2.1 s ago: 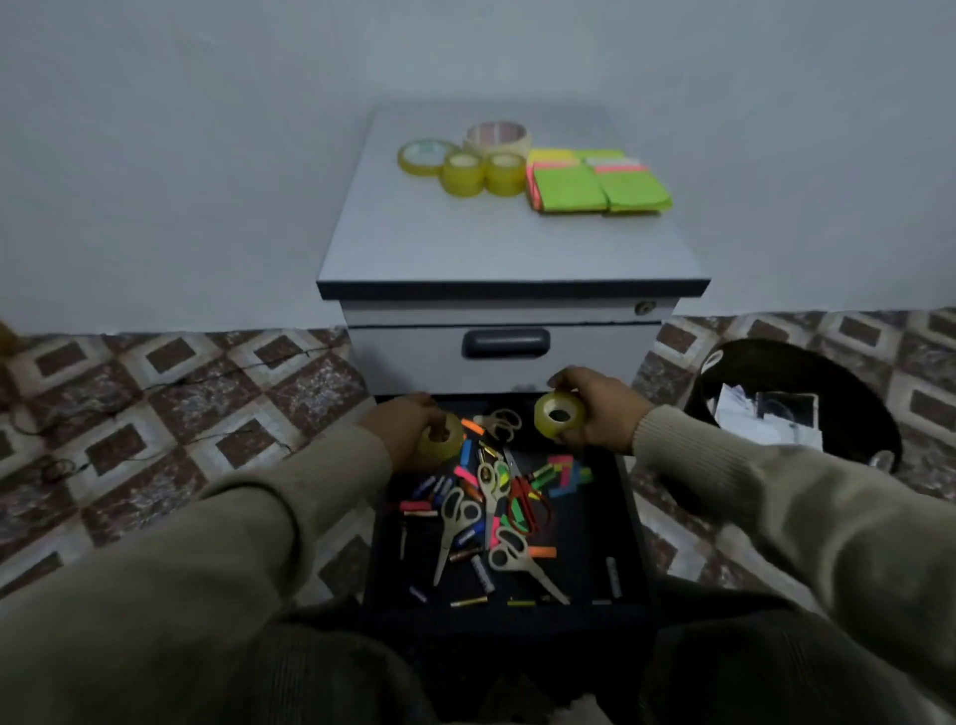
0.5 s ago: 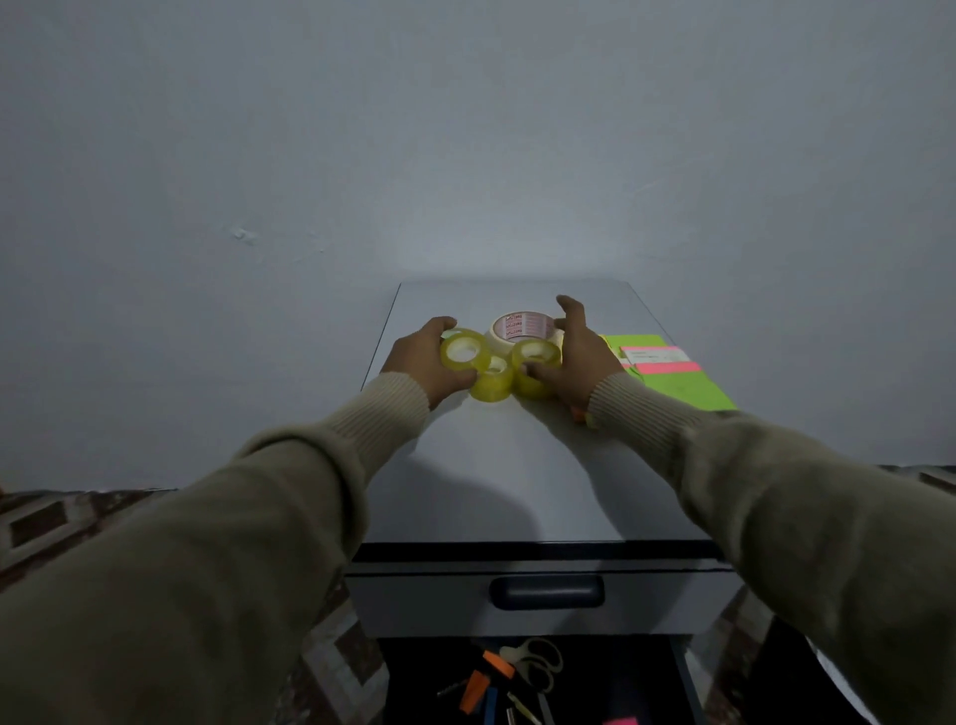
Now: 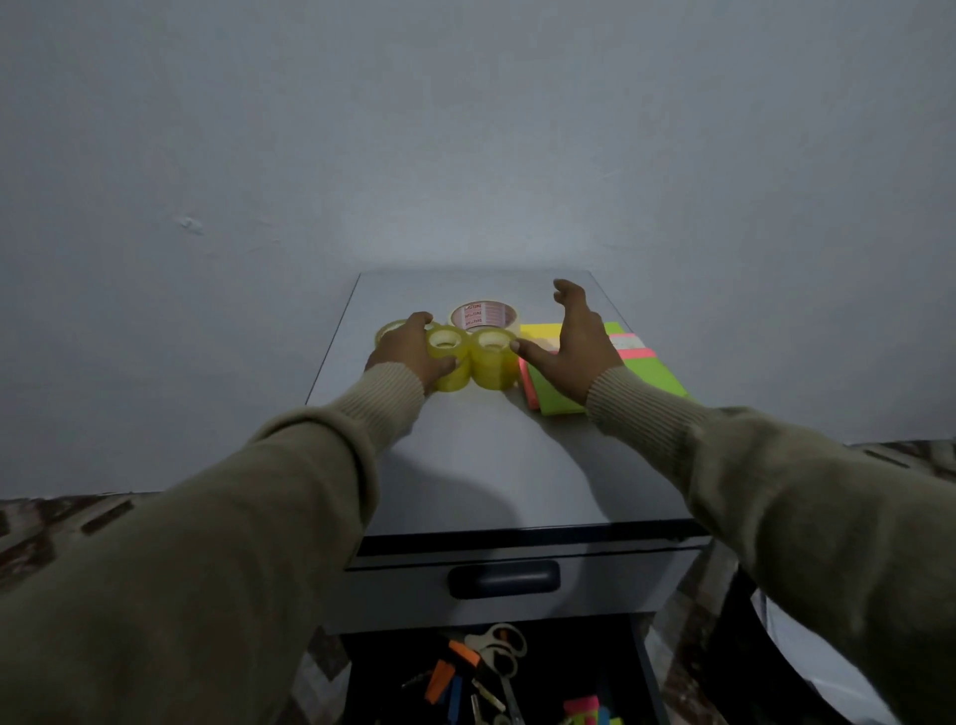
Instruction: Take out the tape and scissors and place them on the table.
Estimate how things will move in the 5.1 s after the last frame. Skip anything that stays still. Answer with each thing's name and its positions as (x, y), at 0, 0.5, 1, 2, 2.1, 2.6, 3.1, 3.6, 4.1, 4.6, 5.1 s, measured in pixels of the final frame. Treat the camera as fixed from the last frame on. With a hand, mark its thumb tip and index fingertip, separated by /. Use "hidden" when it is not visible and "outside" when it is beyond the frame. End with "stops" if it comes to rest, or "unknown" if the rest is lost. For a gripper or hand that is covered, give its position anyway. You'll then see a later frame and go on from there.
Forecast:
cream-handled scissors: outside outside outside outside outside outside outside outside (380, 689) (296, 538) (292, 433)
red-handled scissors: outside outside outside outside outside outside outside outside outside (454, 561) (394, 453)
left hand: (455, 359)/(429, 313) (473, 383)/(437, 320) (454, 679)/(431, 627) outside outside outside outside outside outside (262, 645)/(271, 609) (277, 487)/(275, 478)
right hand: (512, 343)/(556, 279) (524, 396)/(553, 326) (565, 657)/(561, 591) outside outside outside outside outside outside (483, 556)/(488, 532) (410, 455)/(434, 436)

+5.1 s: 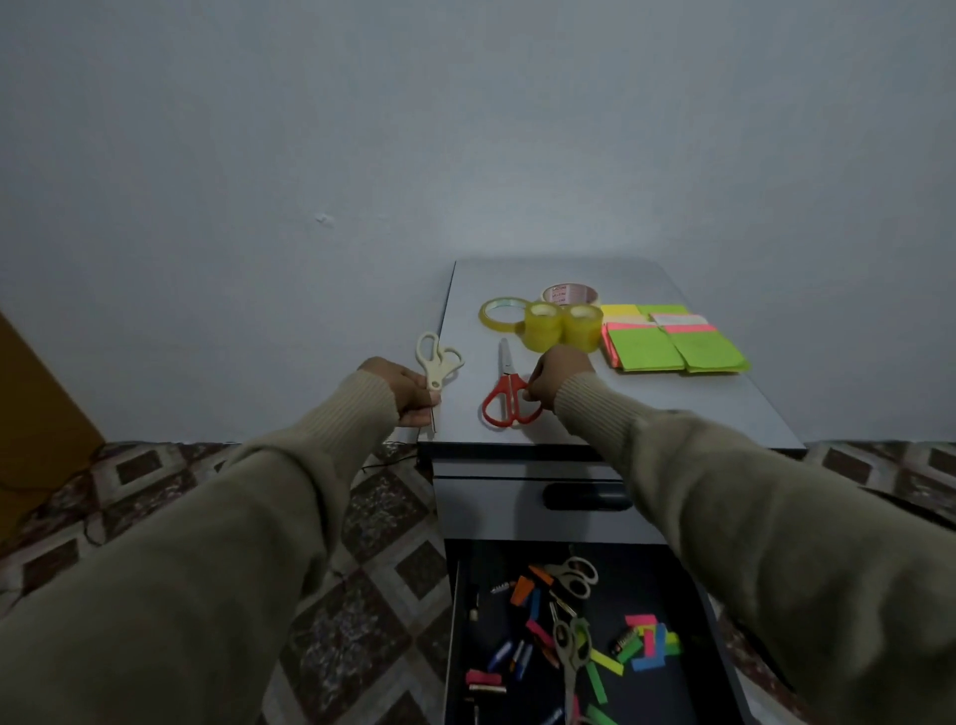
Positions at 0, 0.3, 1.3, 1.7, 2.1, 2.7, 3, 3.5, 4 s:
cream-handled scissors: (436, 371) (431, 363) (466, 357) stops
cream-handled scissors: (571, 655) (571, 655) (571, 655) (571, 655) (571, 655) (571, 655) (571, 655) (570, 651) (556, 641)
cream-handled scissors: outside outside outside outside outside outside outside (645, 673) (657, 662)
left hand: (437, 401)/(437, 394) (431, 389)/(432, 383) (472, 359)/(467, 357) (546, 486)/(542, 478) (563, 649)/(557, 633) (527, 696)/(519, 684) (545, 691)/(535, 684) (577, 693)/(544, 659) (565, 679)/(543, 666)
right hand: (520, 391)/(535, 381) (513, 372)/(527, 371) (566, 357)/(580, 364) (628, 472)/(642, 478) (649, 614)/(652, 611) outside outside (677, 710)/(680, 703) (684, 694)/(680, 693)

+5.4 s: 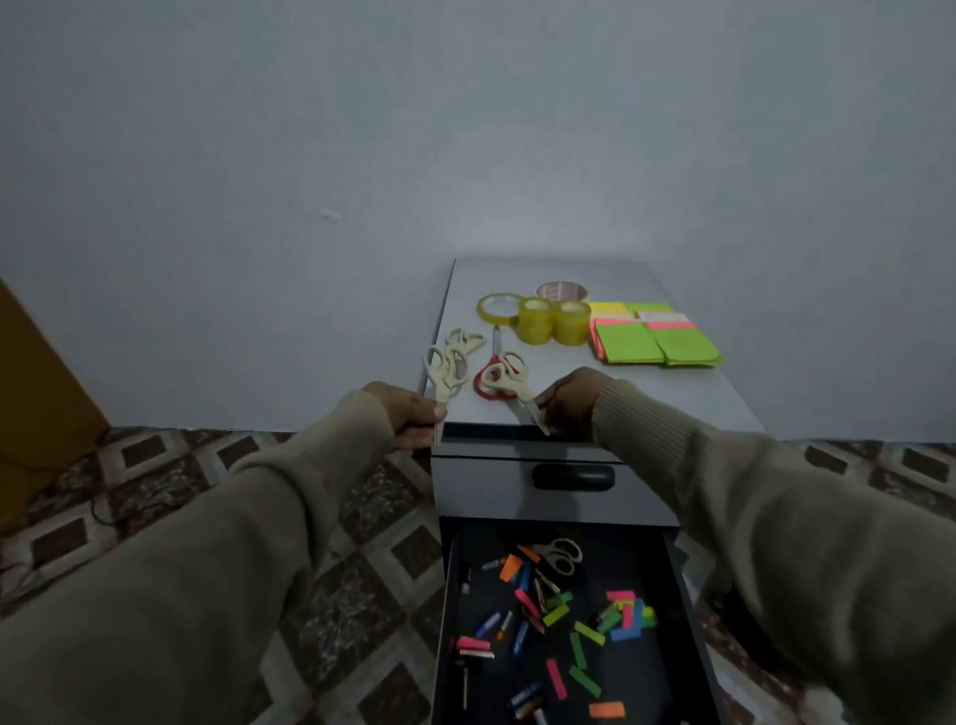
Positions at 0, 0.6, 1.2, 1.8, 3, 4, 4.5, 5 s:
cream-handled scissors: (444, 380) (435, 342) (482, 350) stops
cream-handled scissors: (512, 384) (505, 345) stops
cream-handled scissors: (554, 555) (554, 555) (554, 555) (554, 555) (552, 548) (576, 594) (562, 520) (537, 412)
left hand: (448, 413)/(444, 417) (442, 364)/(433, 368) (493, 360)/(478, 364) (492, 405)/(483, 444) (460, 566)/(449, 542) (485, 557)/(474, 535) (478, 486)/(470, 468) (458, 394)/(452, 373)
right hand: (546, 411)/(539, 406) (520, 352)/(527, 350) (568, 366)/(575, 360) (572, 441)/(581, 433) (571, 577)/(560, 543) (587, 603)/(596, 572) (578, 524)/(583, 489) (551, 419)/(566, 390)

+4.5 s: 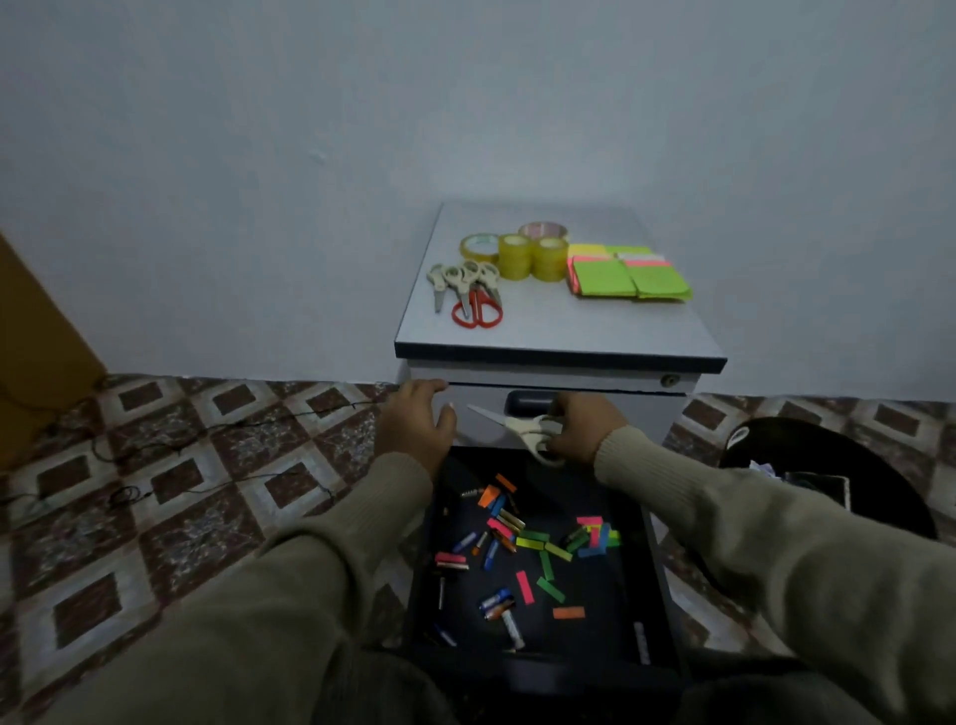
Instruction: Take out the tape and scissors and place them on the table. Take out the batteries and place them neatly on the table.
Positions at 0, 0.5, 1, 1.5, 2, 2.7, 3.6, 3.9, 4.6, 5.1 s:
cream-handled scissors: (527, 431) (508, 335) (485, 275) stops
left hand: (448, 397)/(443, 384) (430, 310)/(426, 292) (417, 284)/(413, 271) (419, 283)/(411, 271) (442, 291)/(431, 277) (503, 484)/(497, 449) (465, 584)/(467, 571) (500, 598)/(494, 580) (488, 581)/(503, 563) (476, 582)/(490, 567)
right hand: (542, 434)/(549, 407) (520, 336)/(537, 312) (496, 280)/(504, 279) (495, 265)/(499, 267) (500, 275)/(512, 265) (599, 480)/(593, 468) (616, 623)/(608, 607) (611, 624)/(607, 610) (534, 615)/(513, 574) (534, 629)/(506, 607)

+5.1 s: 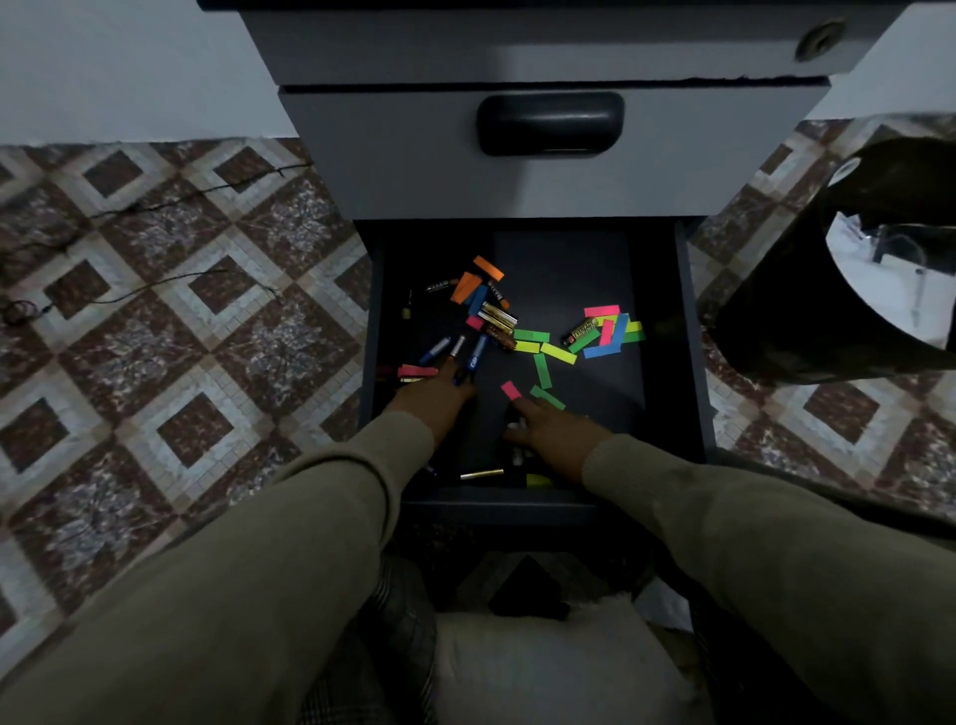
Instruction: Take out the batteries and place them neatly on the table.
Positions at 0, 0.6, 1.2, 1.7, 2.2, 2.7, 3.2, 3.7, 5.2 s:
bunch of blue and copper batteries: hidden hidden (497, 322) (533, 17) outside outside outside stops
bunch of white batteries: (517, 445) (539, 443) (600, 346) (697, 13) outside outside outside stops
bunch of gold batteries: (497, 318) (497, 318) (497, 318) (497, 318) (497, 318) (497, 318) (497, 318) (497, 318) (507, 336)
left hand: (454, 402)/(471, 380) (458, 394)/(474, 377) (500, 360)/(515, 314) outside outside outside outside (466, 101)/(463, 49) (445, 351)/(461, 326)
right hand: (527, 448)/(493, 424) (537, 441)/(503, 407) (601, 362)/(562, 318) (687, 31)/outside outside outside outside (596, 78)/(579, 41) (518, 337)/(487, 299)

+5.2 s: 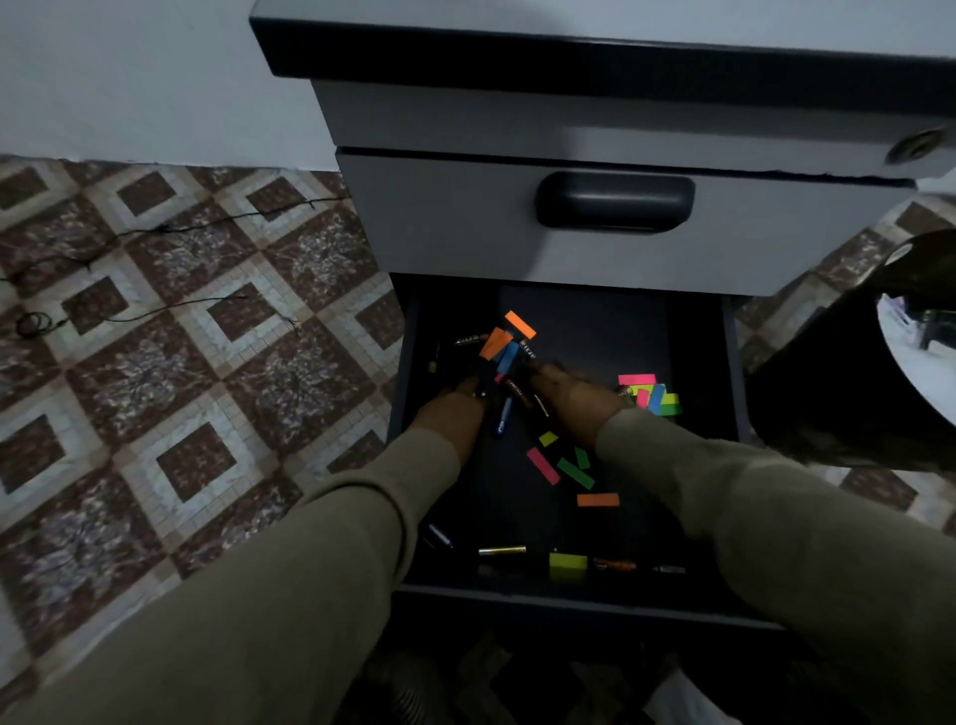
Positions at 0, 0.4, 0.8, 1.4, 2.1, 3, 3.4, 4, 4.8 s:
bunch of blue and orange batteries: hidden hidden hidden (498, 370) outside outside outside outside outside
bunch of gold batteries: (536, 401) (552, 419) (561, 433) (621, 390) outside outside outside stops
left hand: (470, 412)/(488, 385) (480, 412)/(490, 388) (474, 432)/(489, 396) (496, 377)/(505, 352) outside outside outside outside (479, 403)/(480, 352)
right hand: (548, 404)/(518, 360) (557, 414)/(521, 387) (542, 429)/(524, 391) (612, 396)/(571, 354) outside outside outside outside (649, 403)/(623, 375)

